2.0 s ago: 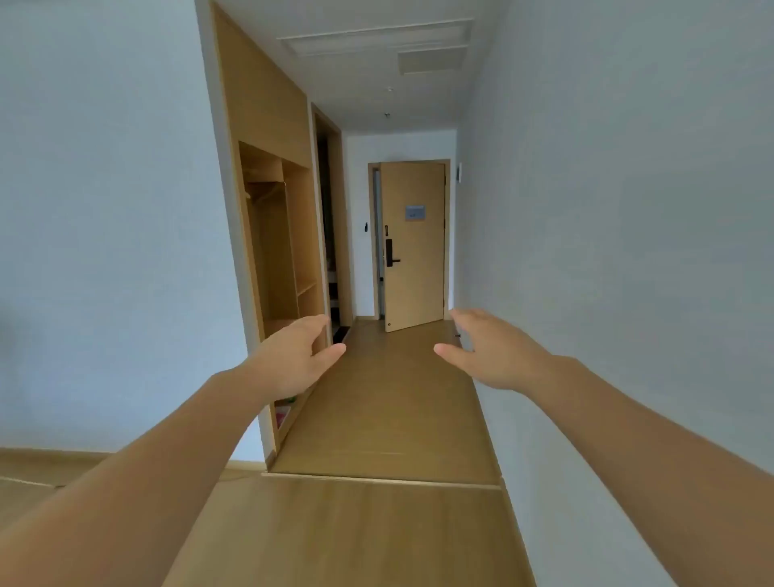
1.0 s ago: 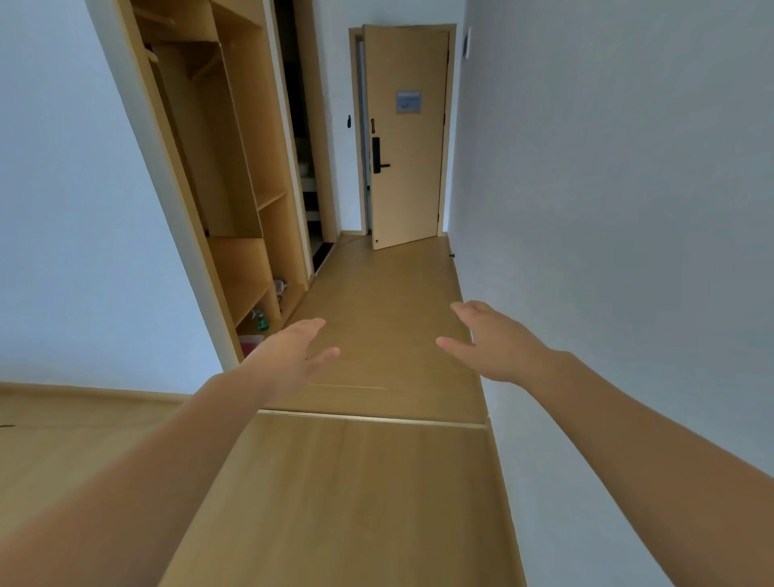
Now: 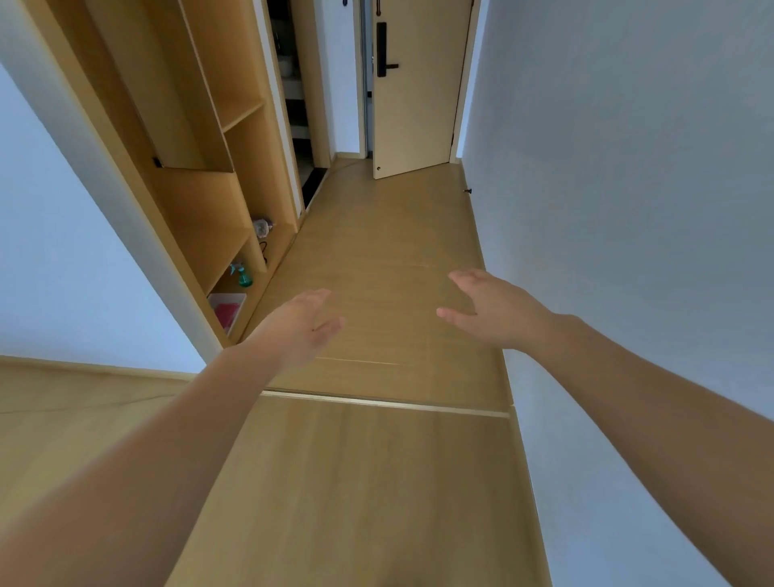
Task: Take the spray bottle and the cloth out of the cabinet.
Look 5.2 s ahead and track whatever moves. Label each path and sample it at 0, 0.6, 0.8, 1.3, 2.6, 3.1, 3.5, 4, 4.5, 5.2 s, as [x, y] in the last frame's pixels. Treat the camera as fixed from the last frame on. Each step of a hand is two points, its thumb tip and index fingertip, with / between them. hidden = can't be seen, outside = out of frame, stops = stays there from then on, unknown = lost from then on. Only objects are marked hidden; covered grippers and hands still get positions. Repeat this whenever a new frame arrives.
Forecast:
left hand: [342, 317]/[326, 284] [355, 260]/[341, 243] [365, 240]/[350, 225] [353, 206]/[338, 200] [284, 151]/[265, 154] [252, 152]/[232, 154] [210, 151]/[189, 152] [197, 159]/[179, 161] [214, 199]/[198, 203] [243, 279]/[230, 282]
right hand: [438, 307]/[451, 267] [424, 235]/[429, 212] [423, 211]/[425, 191] [396, 181]/[394, 167] [300, 127]/[289, 122] [261, 130]/[247, 126] [223, 130]/[211, 126] [206, 143]/[192, 142] [219, 183]/[205, 183] [249, 270]/[238, 270]

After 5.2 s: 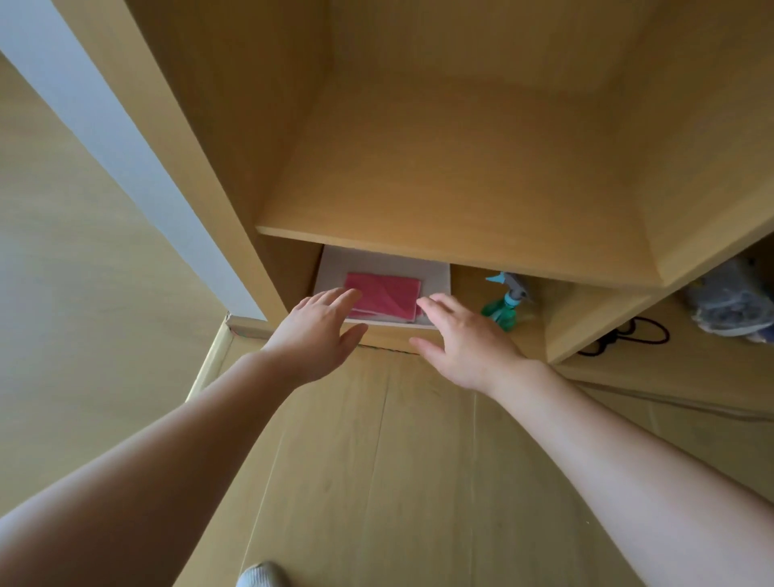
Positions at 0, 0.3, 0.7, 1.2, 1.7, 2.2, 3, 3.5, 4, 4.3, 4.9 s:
green spray bottle: [507, 303] [507, 303] [507, 303] [502, 308] [481, 334] [414, 356] [338, 359] [305, 356] [298, 355] [296, 359] [342, 359]
pink cloth: [382, 295] [382, 295] [382, 295] [382, 295] [382, 295] [382, 295] [382, 295] [378, 295] [382, 296] [377, 301] [358, 328]
left hand: [364, 323]/[356, 288] [392, 326]/[388, 298] [415, 319]/[416, 293] [416, 325]/[414, 296] [420, 337]/[416, 297] [411, 350]/[409, 310] [348, 339]/[343, 337] [315, 336]/[312, 333] [309, 340]/[307, 336] [306, 346]/[307, 338] [351, 348]/[355, 336]
right hand: [411, 334]/[418, 296] [431, 334]/[440, 298] [474, 325]/[483, 297] [513, 298]/[524, 271] [492, 315]/[483, 300] [425, 338]/[408, 328] [384, 317]/[382, 314] [373, 307]/[383, 286] [376, 305]/[383, 294] [392, 303]/[381, 290] [374, 312]/[355, 308]

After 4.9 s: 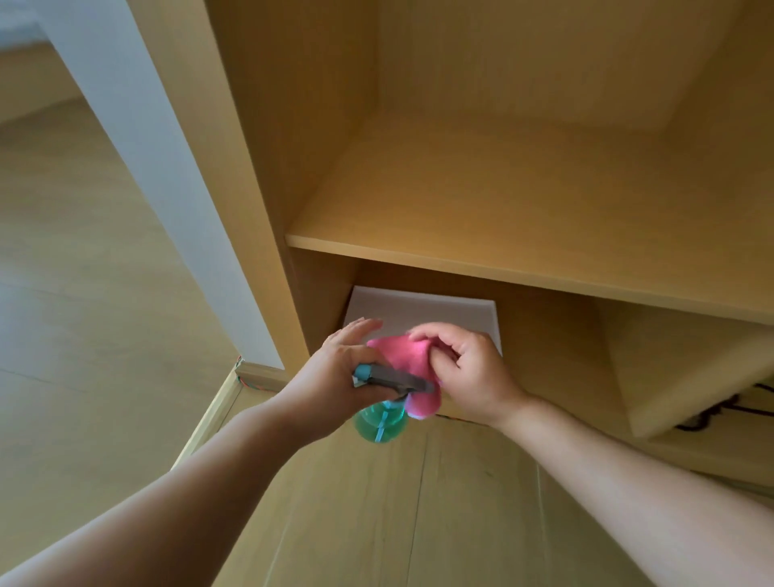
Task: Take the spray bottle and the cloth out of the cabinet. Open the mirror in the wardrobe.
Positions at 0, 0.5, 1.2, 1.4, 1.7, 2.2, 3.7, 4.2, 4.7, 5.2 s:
green spray bottle: [385, 409] [453, 330] hidden hidden hidden hidden hidden hidden hidden hidden
pink cloth: [409, 367] [492, 268] hidden hidden hidden hidden hidden hidden hidden hidden
left hand: [397, 394]/[403, 377] [467, 309]/[466, 280] unknown
right hand: [428, 347]/[405, 339] [492, 271]/[483, 224] unknown

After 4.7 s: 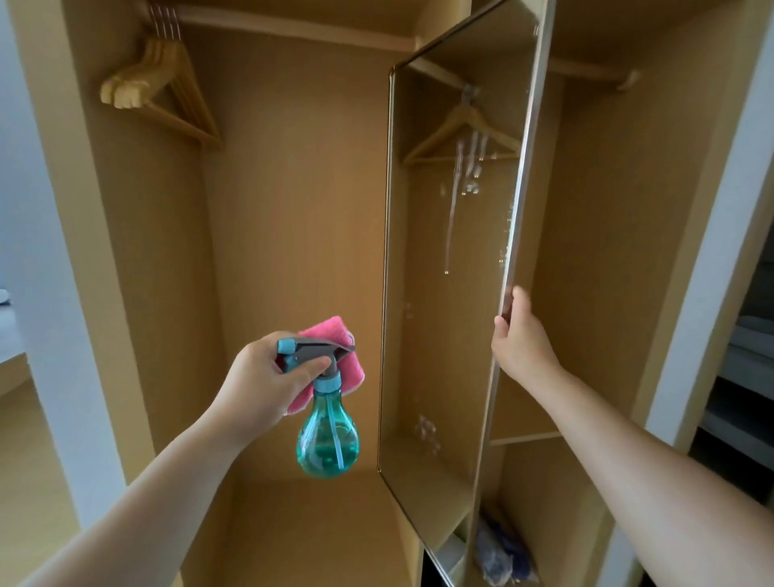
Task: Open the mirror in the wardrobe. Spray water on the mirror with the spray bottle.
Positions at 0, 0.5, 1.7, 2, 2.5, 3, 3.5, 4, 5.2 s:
green spray bottle: [328, 414] [359, 395] [418, 375] [421, 377] [402, 388] [449, 370] [450, 378] [464, 269] [541, 249]
pink cloth: [334, 359] [362, 344] [416, 329] [415, 324] [400, 323] [353, 371] [404, 374] [354, 276] [369, 261]
left hand: [326, 362]/[319, 347] [351, 350]/[347, 338] [407, 339]/[402, 326] [411, 335]/[405, 322] [399, 339]/[396, 329] [365, 342]/[347, 336] [421, 346]/[431, 327] [358, 254]/[352, 218] [371, 234]/[375, 212]
right hand: [499, 317]/[514, 285] [531, 301]/[540, 275] [507, 292]/[502, 279] [434, 333]/[434, 322] [397, 367]/[393, 345] [434, 333]/[439, 326] [420, 336]/[440, 341] [449, 229]/[452, 219] [525, 192]/[513, 192]

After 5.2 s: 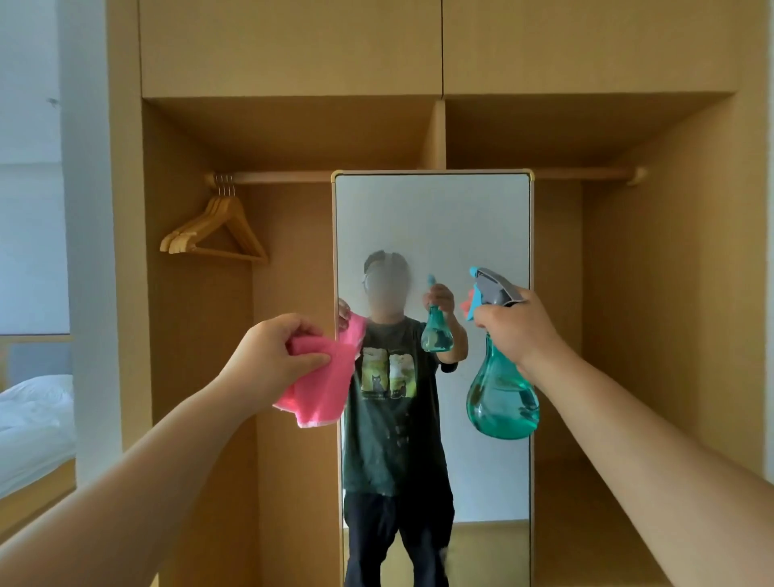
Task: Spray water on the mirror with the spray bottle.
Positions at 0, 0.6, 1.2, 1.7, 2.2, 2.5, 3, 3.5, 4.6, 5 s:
green spray bottle: [499, 366] [541, 379] [571, 384] [577, 406] [572, 491] [573, 508] [560, 508] [528, 514] [468, 525] [462, 580]
pink cloth: [321, 381] [342, 389] [359, 398] [366, 406] [367, 464] [363, 478] [352, 485] [318, 497] [277, 522] [277, 581]
left hand: [326, 355]/[326, 336] [347, 364]/[350, 347] [365, 373]/[368, 356] [371, 381]/[375, 362] [370, 437]/[372, 417] [365, 452]/[367, 433] [354, 458]/[356, 438] [323, 471]/[324, 449] [284, 494]/[283, 471] [282, 550]/[278, 529]
right hand: [476, 310]/[467, 309] [512, 323]/[511, 324] [540, 320]/[539, 322] [543, 340]/[539, 332] [537, 421]/[536, 408] [536, 436]/[540, 421] [522, 441]/[521, 429] [486, 443]/[485, 444] [439, 469]/[428, 462] [432, 523]/[419, 510]

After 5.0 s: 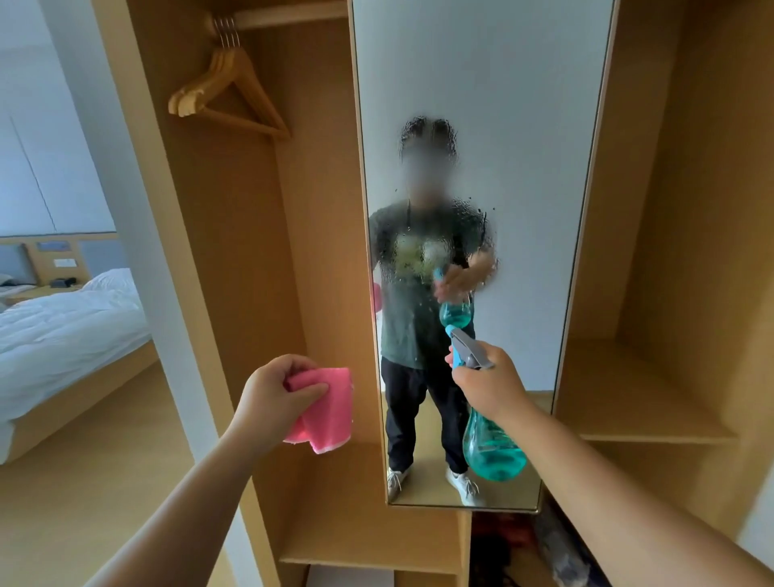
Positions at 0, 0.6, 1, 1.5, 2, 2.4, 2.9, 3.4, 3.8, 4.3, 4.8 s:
green spray bottle: [489, 416] [480, 457] [472, 479] [531, 482] [564, 492] [594, 488] [611, 522] [605, 585] outside outside [531, 575]
pink cloth: [323, 408] [299, 461] [300, 458] [340, 454] [369, 463] [394, 463] [405, 478] [402, 521] [397, 546] [390, 540] [360, 540]
left hand: [325, 386]/[320, 370] [284, 434]/[288, 425] [286, 429]/[287, 418] [345, 454]/[331, 424] [369, 458]/[356, 430] [388, 466]/[394, 437] [398, 479]/[407, 451] [396, 523]/[408, 495] [389, 548]/[400, 518] [383, 541]/[391, 509] [354, 542]/[361, 510]
right hand: [462, 372]/[450, 362] [455, 409]/[444, 399] [449, 420]/[446, 423] [505, 427]/[499, 409] [531, 434]/[525, 428] [564, 434]/[556, 414] [583, 468]/[572, 449] [579, 534]/[566, 506] [580, 547]/[566, 522] [564, 541]/[556, 536] [501, 529]/[489, 509]

